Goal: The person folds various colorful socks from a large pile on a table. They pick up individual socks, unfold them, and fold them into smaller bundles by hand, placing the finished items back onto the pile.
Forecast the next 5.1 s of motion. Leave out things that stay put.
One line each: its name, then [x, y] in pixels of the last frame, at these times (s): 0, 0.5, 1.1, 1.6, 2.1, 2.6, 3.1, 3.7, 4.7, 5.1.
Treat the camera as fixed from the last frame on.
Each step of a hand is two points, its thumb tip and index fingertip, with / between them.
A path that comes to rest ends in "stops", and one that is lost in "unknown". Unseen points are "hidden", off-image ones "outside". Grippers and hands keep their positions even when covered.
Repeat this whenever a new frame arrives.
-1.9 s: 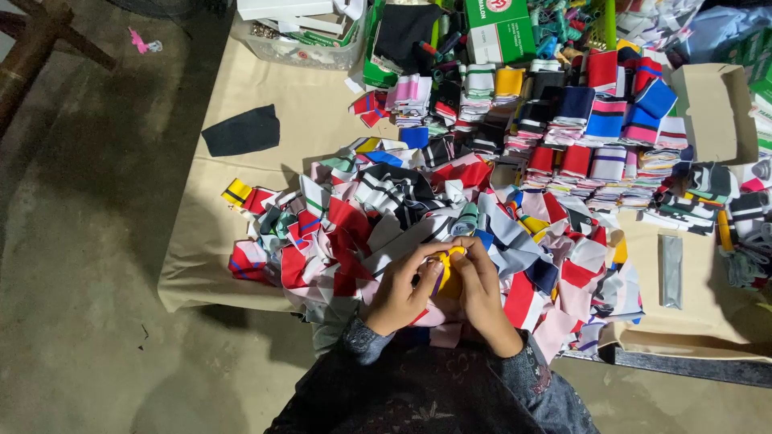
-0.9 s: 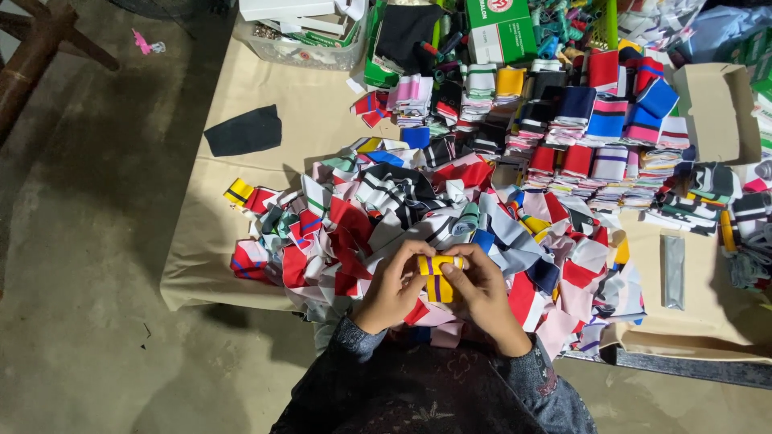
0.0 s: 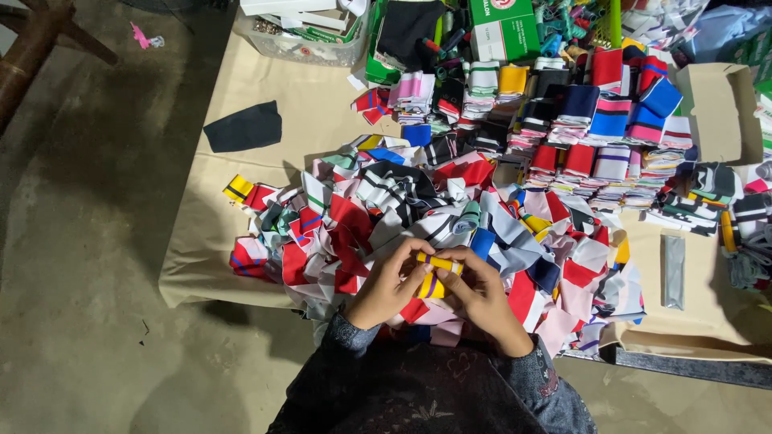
yellow sock with dark stripe: [437, 272] [442, 264] [442, 251] [453, 260] [445, 258] [438, 267] [440, 274] stops
left hand: [428, 265]/[431, 251] [418, 257]/[423, 245] [437, 260]/[438, 230] [453, 262]/[455, 242] [454, 270]/[452, 235] [428, 258]/[423, 250] [436, 267]/[441, 252] [436, 261]/[442, 235] [435, 261]/[444, 248] [436, 272]/[436, 257]
right hand: [443, 265]/[438, 253] [451, 263]/[436, 256] [447, 257]/[444, 245] [475, 244]/[451, 247] [463, 241]/[457, 244] [448, 270]/[441, 257] [439, 279]/[438, 255] [448, 269]/[445, 255] [445, 272]/[443, 249] [455, 267]/[446, 255]

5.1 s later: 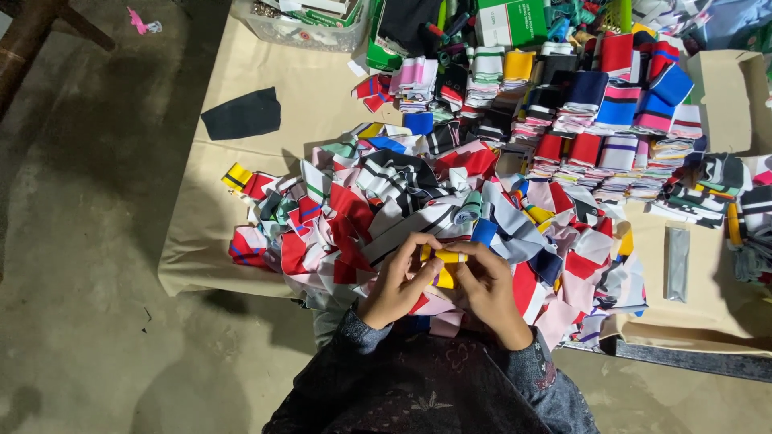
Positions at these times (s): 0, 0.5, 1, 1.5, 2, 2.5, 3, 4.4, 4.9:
yellow sock with dark stripe: [445, 262] [442, 258] [436, 258] [439, 258] [450, 260] [468, 238] [463, 237] [458, 66] [456, 80]
left hand: [437, 263]/[438, 248] [437, 270]/[437, 243] [432, 267]/[431, 249] [435, 270]/[433, 243] [439, 250]/[440, 261] [463, 243]/[458, 236] [460, 236]/[452, 256] [453, 76]/[450, 77] [461, 117]/[451, 104]
right hand: [457, 259]/[448, 246] [448, 264]/[444, 251] [441, 261]/[438, 250] [439, 274]/[442, 251] [440, 265]/[432, 256] [473, 241]/[462, 228] [460, 241]/[454, 241] [503, 227]/[496, 220] [498, 230]/[491, 224]

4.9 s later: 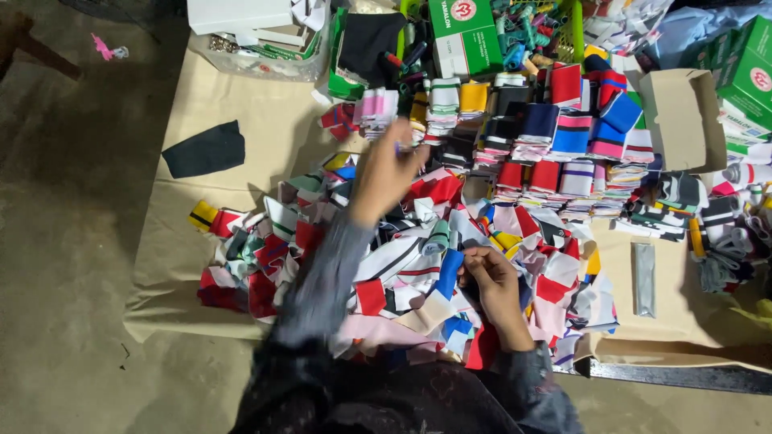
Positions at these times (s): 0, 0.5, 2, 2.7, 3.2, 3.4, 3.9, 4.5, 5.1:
blue sock: [449, 272] [449, 272] [449, 272] [449, 272] [449, 272] [449, 272] [449, 272] [437, 304] [431, 284]
pink sock: hidden hidden hidden [440, 192] [459, 231] [457, 231] [451, 232] [451, 239] [451, 239]
left hand: [423, 151]/[412, 139] [357, 253]/[353, 250] [348, 239]/[351, 240] [450, 237]/[432, 194] [448, 262]/[435, 259] [436, 256]/[424, 258] [418, 229]/[421, 223] [397, 308]/[417, 289] [392, 283]/[407, 278]
right hand: [468, 260]/[460, 253] [534, 279]/[535, 276] [461, 282]/[461, 280] [462, 281]/[463, 282] [471, 265]/[479, 262] [426, 225]/[431, 212] [493, 240]/[492, 252] [497, 251]/[511, 233] [536, 277]/[556, 252]

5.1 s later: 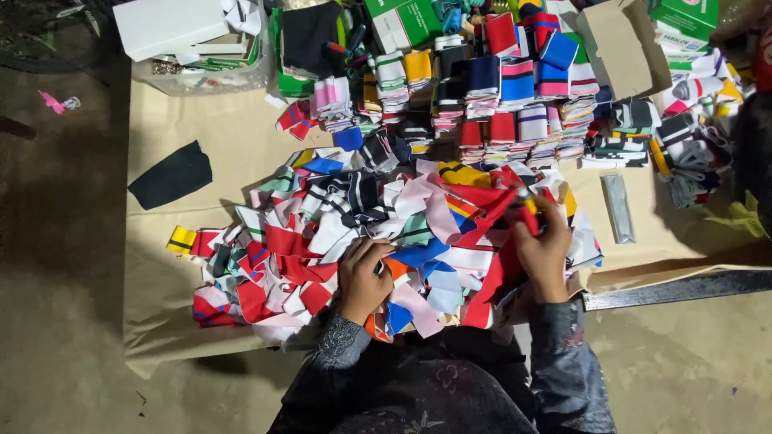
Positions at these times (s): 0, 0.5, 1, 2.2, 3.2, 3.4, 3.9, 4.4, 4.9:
long white sock: hidden hidden hidden hidden hidden hidden hidden [409, 259] [394, 286]
long red sock: hidden hidden hidden hidden [362, 258] [377, 273] [383, 263] [349, 268] [349, 268]
blue sock: [420, 253] [420, 253] [420, 253] [420, 253] [420, 253] [418, 287] [413, 274] [451, 235] [451, 235]
rolled yellow, white and green sock: [526, 205] [495, 180] [490, 182] [493, 189] stops
left hand: [382, 260]/[395, 252] [382, 259]/[394, 251] [380, 260]/[391, 253] [383, 264]/[382, 257] [275, 197]/[275, 175] [271, 200]/[274, 195] [338, 244]/[335, 247] [437, 318]/[430, 325] [264, 232]/[288, 224]
right hand: [520, 225]/[533, 197] [501, 188]/[509, 169] [488, 204]/[491, 191] [353, 186]/[348, 162] [404, 289]/[403, 274] [449, 247]/[447, 239] [453, 248]/[451, 236] [427, 269]/[420, 272] [491, 310]/[481, 304]

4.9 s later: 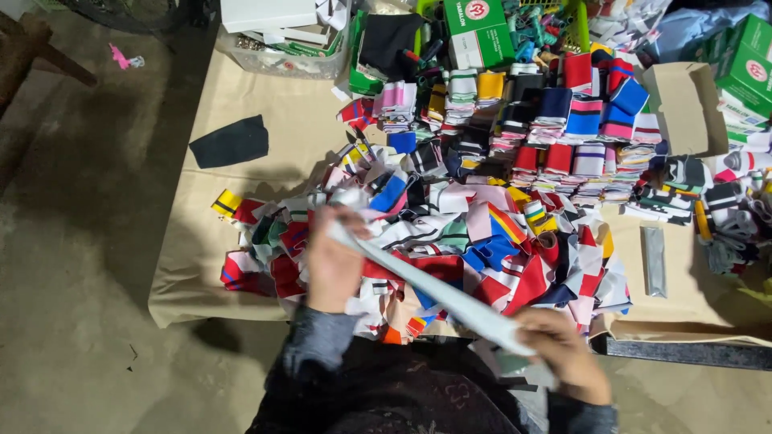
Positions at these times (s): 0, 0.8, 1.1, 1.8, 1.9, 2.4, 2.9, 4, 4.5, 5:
long white sock: [434, 289] [400, 297] [371, 287] [452, 334] [450, 338] [397, 334] [394, 317] [435, 259] [475, 266] [469, 269]
left hand: [327, 212]/[349, 209] [395, 274]/[401, 275] [311, 229]/[300, 276] [438, 324]/[449, 317] [434, 303]/[441, 319] [310, 273]/[312, 255] [270, 287]/[254, 271] [290, 225]/[279, 213] [350, 227]/[347, 216] [454, 269]/[458, 258]
right hand: [520, 334]/[511, 326] [410, 319]/[405, 286] [432, 339]/[418, 339] [441, 349]/[432, 362] [444, 358]/[438, 374] [481, 393]/[477, 395] [530, 337]/[527, 339] [585, 279]/[586, 277] [615, 277]/[619, 275] [463, 270]/[466, 266]

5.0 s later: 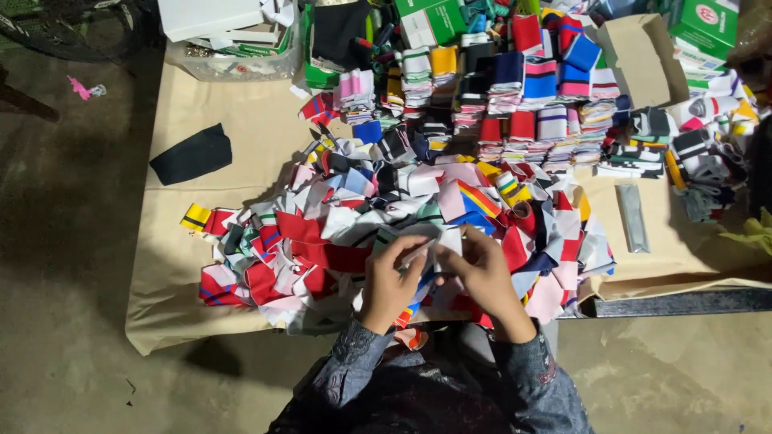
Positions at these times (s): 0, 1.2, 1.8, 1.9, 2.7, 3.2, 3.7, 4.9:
long white sock: [442, 247] [440, 275] [416, 268] [411, 267] [422, 308] [415, 285] [434, 271] [437, 273]
mint green sock with black stripe: [404, 236] [426, 265] [435, 296] [434, 296] [431, 295] [425, 274] [444, 253] [437, 246]
left hand: [427, 250]/[429, 238] [434, 278]/[437, 275] [409, 276]/[408, 275] [405, 276]/[402, 273] [362, 263]/[369, 254] [336, 248]/[337, 236] [349, 252]/[341, 244] [441, 276]/[439, 263]
right hand: [435, 249]/[439, 245] [432, 287]/[439, 273] [428, 301]/[428, 285] [432, 306]/[429, 294] [466, 321]/[465, 317] [472, 292]/[471, 287] [515, 252]/[519, 244] [443, 279]/[444, 271]

